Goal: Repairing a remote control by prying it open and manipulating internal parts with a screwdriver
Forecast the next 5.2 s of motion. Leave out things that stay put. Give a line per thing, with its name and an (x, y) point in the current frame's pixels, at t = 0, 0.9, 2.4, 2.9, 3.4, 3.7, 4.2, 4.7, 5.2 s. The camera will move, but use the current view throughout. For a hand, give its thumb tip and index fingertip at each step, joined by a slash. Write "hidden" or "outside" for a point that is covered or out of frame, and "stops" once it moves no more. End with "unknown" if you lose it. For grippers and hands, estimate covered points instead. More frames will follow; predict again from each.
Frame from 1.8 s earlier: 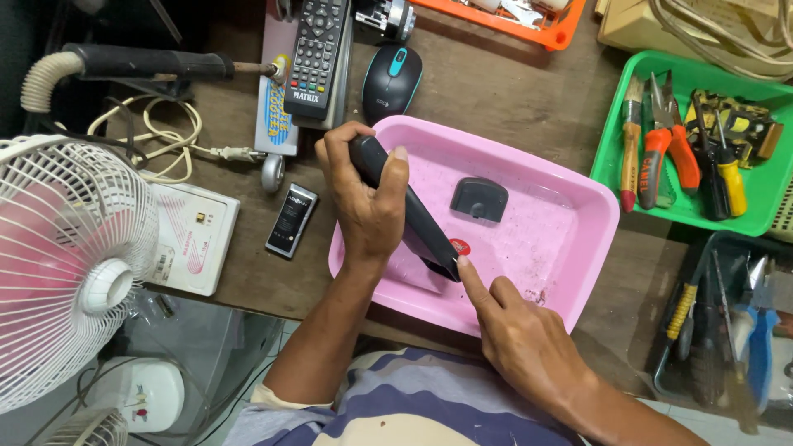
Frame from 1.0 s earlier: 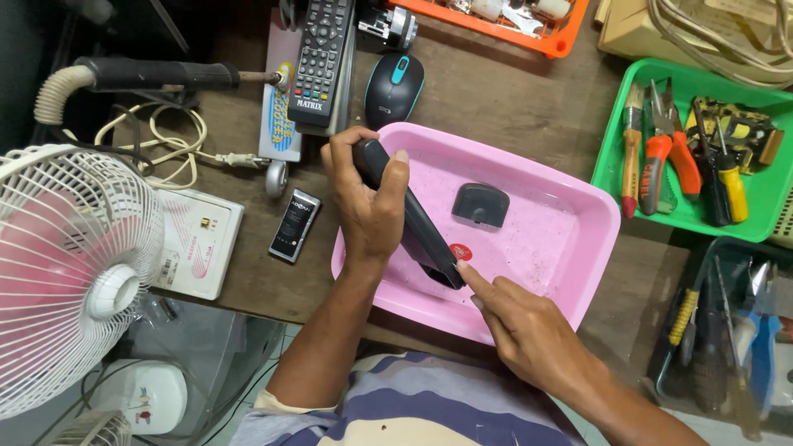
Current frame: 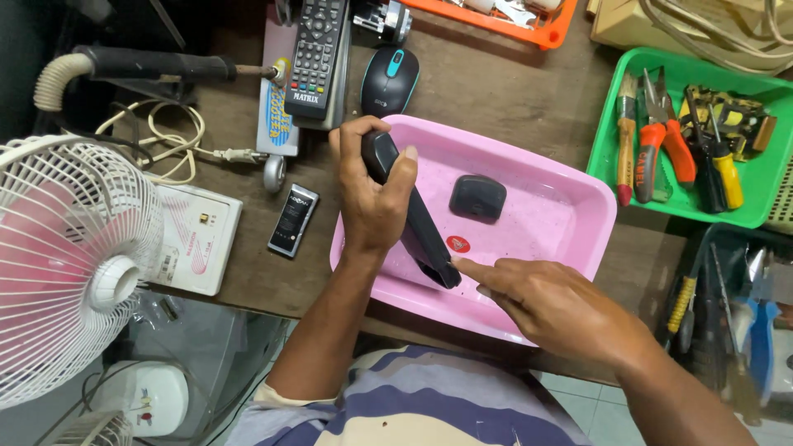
black remote control: (413, 212) (410, 211) (409, 213) (408, 217) (415, 220) (429, 229) stops
small red screwdriver with clear handle: (477, 279) (467, 277) (460, 283) (472, 281) (456, 283) (468, 275) (475, 274) (485, 277) (468, 272)
left hand: (408, 154)/(390, 131) (402, 156)/(385, 134) (401, 153)/(381, 136) (403, 153)/(380, 135) (408, 156)/(388, 140) (427, 163)/(412, 147) (425, 159)/(412, 143) (432, 160)/(417, 140) (433, 160)/(418, 143)
right hand: (491, 291)/(449, 261) (477, 303)/(457, 258) (465, 297)/(447, 253) (472, 290)/(451, 259) (457, 294)/(454, 259) (465, 289)/(462, 252) (469, 284)/(459, 250) (483, 293)/(477, 249) (469, 287)/(461, 241)

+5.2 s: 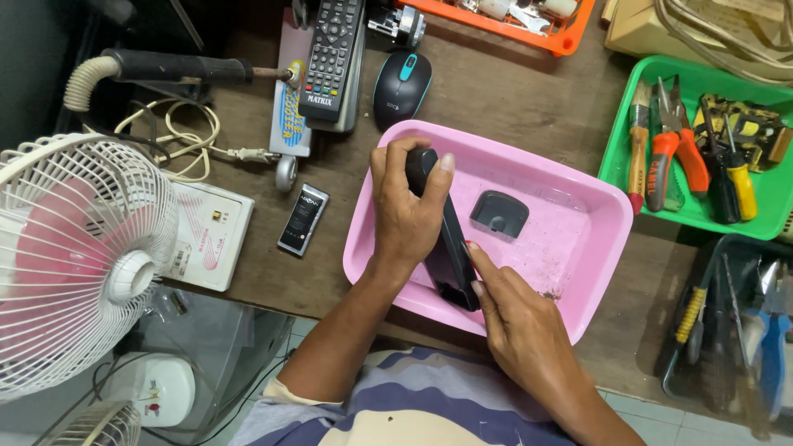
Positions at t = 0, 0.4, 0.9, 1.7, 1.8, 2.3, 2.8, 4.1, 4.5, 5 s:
black remote control: (444, 229) (445, 230) (443, 228) (449, 231) (450, 230) (453, 229) (456, 232) (458, 234) (460, 233) (470, 241)
small red screwdriver with clear handle: (478, 275) (471, 273) hidden hidden hidden hidden (487, 257) (502, 245) (515, 249) (526, 274)
left hand: (446, 163)/(432, 146) (447, 162)/(432, 146) (444, 163)/(427, 147) (413, 157)/(436, 149) (413, 155)/(434, 147) (420, 152)/(438, 147) (429, 153)/(446, 148) (466, 156)/(451, 150) (474, 155)/(443, 127) (502, 189)/(463, 145)
right hand: (478, 290)/(472, 244) (471, 288)/(465, 239) (468, 285)/(466, 233) (474, 278)/(470, 224) (475, 279)/(471, 224) (473, 271)/(471, 216) (484, 269)/(471, 221) (504, 256)/(474, 231) (511, 260)/(486, 225) (524, 283)/(509, 251)

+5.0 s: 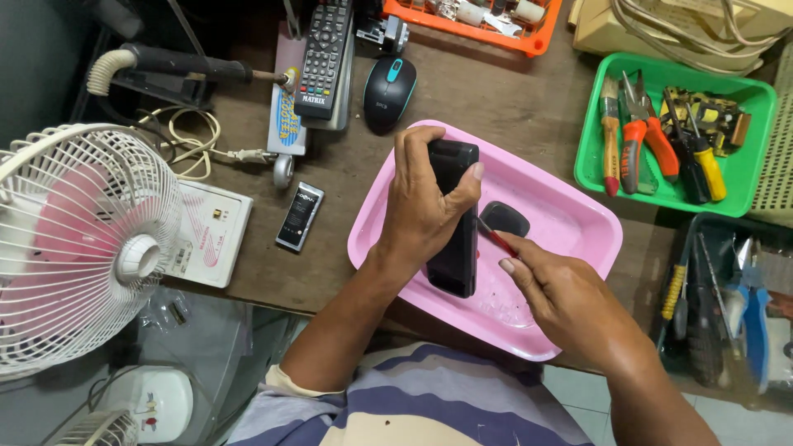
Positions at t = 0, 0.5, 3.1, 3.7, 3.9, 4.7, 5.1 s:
black remote control: (455, 219) (468, 224) (478, 253) (474, 205) (445, 215) (446, 208) (443, 208)
small red screwdriver with clear handle: (511, 251) (516, 269) hidden (546, 269) (505, 285) (550, 272) (525, 272)
left hand: (481, 168)/(444, 132) (490, 185)/(464, 126) (479, 263)/(510, 197) (396, 210)/(401, 165) (425, 192)/(425, 172) (450, 182)/(432, 114) (448, 181)/(430, 117)
right hand: (508, 258)/(494, 232) (511, 280)/(505, 264) (660, 272)/(654, 275) (513, 258)/(539, 235) (473, 274)/(492, 245) (516, 271)/(519, 247) (496, 240)/(489, 232)

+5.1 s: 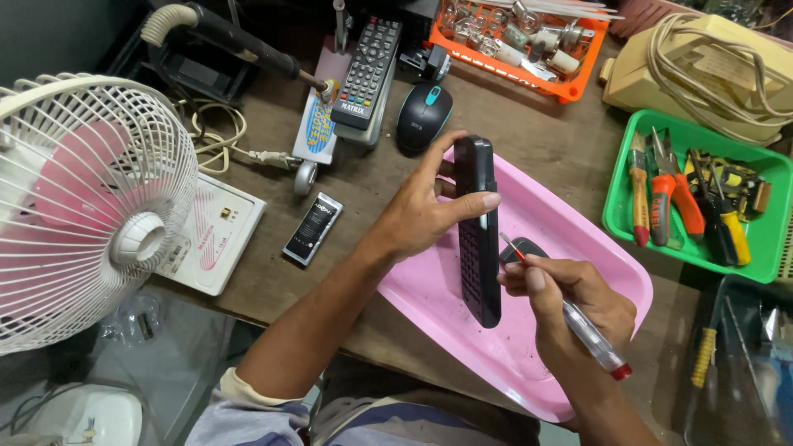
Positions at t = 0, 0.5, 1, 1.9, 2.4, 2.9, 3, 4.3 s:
black remote control: (478, 232) (477, 231) (478, 231) (474, 219) (487, 250) (492, 259) (492, 258) (485, 254)
small red screwdriver with clear handle: (569, 308) (536, 308) (526, 319) (576, 306) (528, 227) (527, 230) (526, 229) (579, 278)
left hand: (492, 200)/(471, 138) (493, 200)/(475, 142) (495, 198)/(473, 139) (483, 186)/(463, 121) (502, 206)/(490, 146) (502, 215)/(492, 158) (504, 212)/(494, 157) (490, 212)/(483, 154)
right hand: (538, 269)/(528, 262) (507, 273)/(507, 268) (502, 287)/(502, 278) (536, 275)/(526, 263) (492, 237)/(500, 189) (493, 242)/(497, 198) (491, 243)/(499, 196) (552, 259)/(552, 262)

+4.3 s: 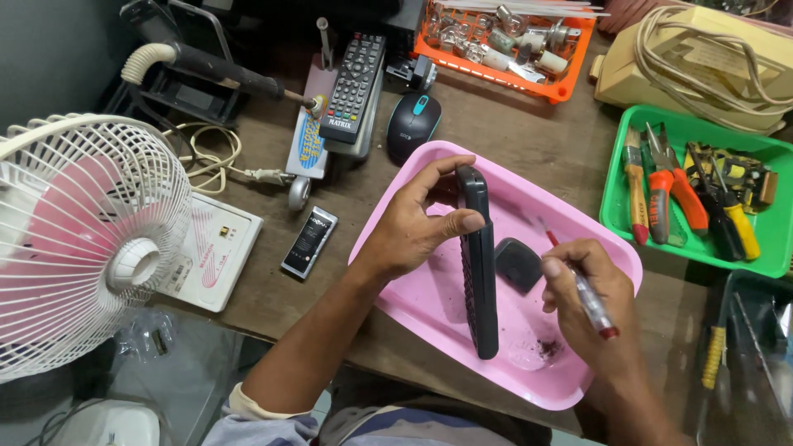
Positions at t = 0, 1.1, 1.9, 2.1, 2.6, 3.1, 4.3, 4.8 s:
black remote control: (478, 261) (458, 222) (460, 222) (456, 219) (458, 220) (460, 227) (450, 230) (470, 259)
small red screwdriver with clear handle: (577, 280) (500, 279) (494, 268) (493, 271) (494, 274) (493, 288) (570, 285) (581, 283)
left hand: (478, 220)/(473, 161) (455, 209)/(427, 145) (462, 208)/(429, 151) (460, 205)/(423, 150) (457, 208)/(426, 150) (464, 223)/(440, 150) (396, 193)/(378, 162) (399, 233)/(391, 213)
right hand: (548, 262)/(550, 265) (495, 302)/(493, 257) (507, 291)/(495, 250) (491, 292)/(488, 247) (493, 292)/(487, 247) (496, 310)/(495, 268) (549, 296)/(549, 286) (582, 281)/(565, 284)

